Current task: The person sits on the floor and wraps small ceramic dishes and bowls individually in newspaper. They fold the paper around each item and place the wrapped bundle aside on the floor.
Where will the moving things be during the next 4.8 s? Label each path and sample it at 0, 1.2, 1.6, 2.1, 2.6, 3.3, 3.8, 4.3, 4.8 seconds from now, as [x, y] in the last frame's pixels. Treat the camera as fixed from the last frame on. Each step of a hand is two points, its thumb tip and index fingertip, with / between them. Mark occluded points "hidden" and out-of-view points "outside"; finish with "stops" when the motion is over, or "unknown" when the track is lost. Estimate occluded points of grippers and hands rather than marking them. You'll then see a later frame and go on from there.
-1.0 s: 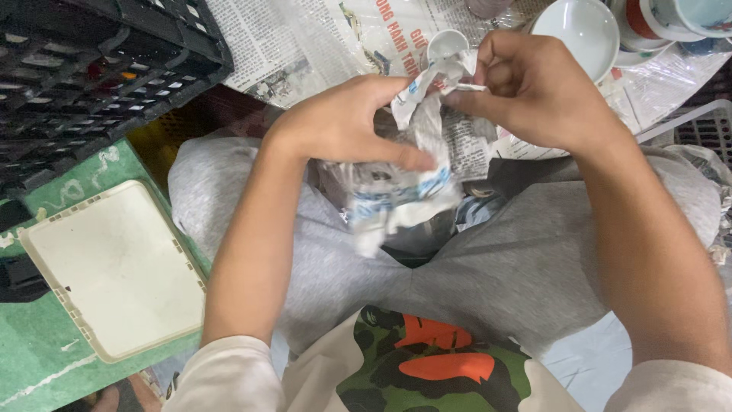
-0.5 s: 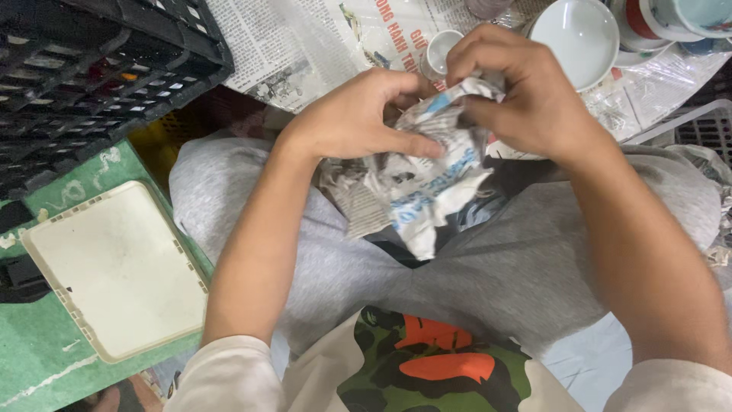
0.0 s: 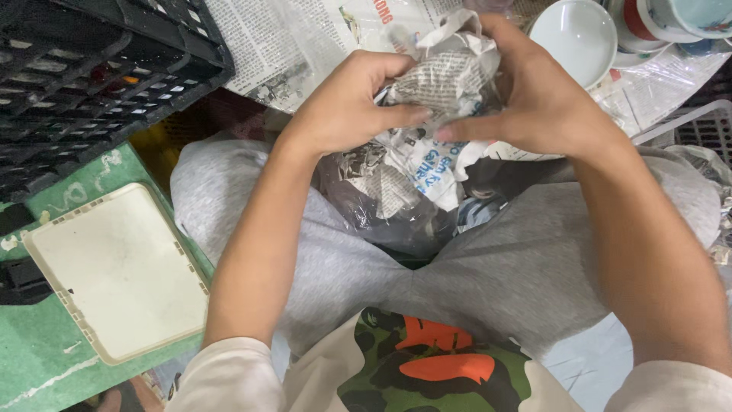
crumpled newspaper piece with blue print: [435, 114] [435, 94] [440, 92] [427, 75] [452, 84] [407, 58] [439, 68] [439, 68] [458, 68]
left hand: [422, 116]/[431, 90] [352, 126]/outside [409, 118]/[432, 38] [376, 101]/[418, 96] [414, 143]/[431, 121] [384, 25]/[404, 43] [415, 71]/[420, 64] [414, 76]/[415, 36] [414, 69]/[430, 49]
right hand: [447, 128]/[456, 19] [528, 92]/[493, 58] [495, 74]/[479, 61] [475, 60]/[479, 67] [461, 108]/[464, 27] [449, 104]/[428, 65] [461, 95]/[453, 64] [465, 68]/[454, 42] [470, 79]/[459, 57]

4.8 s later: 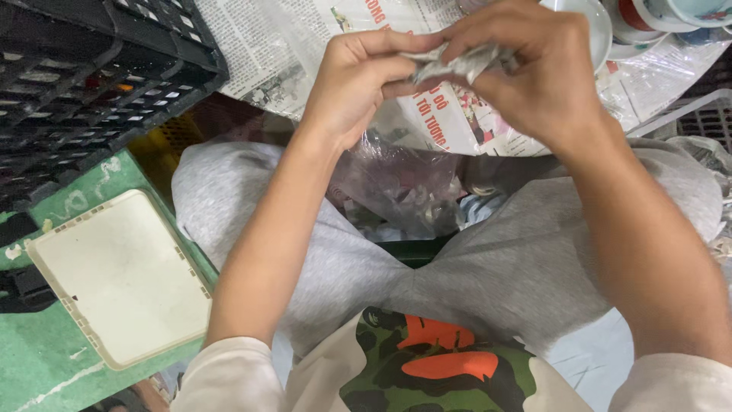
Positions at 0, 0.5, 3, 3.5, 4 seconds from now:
crumpled newspaper piece with blue print: [455, 63] [439, 60] hidden outside outside
small white ceramic cup: hidden [438, 68] hidden outside outside
left hand: [411, 65]/[427, 45] [421, 90]/[430, 39] unknown
right hand: [468, 74]/[455, 52] [457, 64]/[442, 55] [499, 5]/outside [388, 115]/[385, 99] [389, 93]/[387, 70]

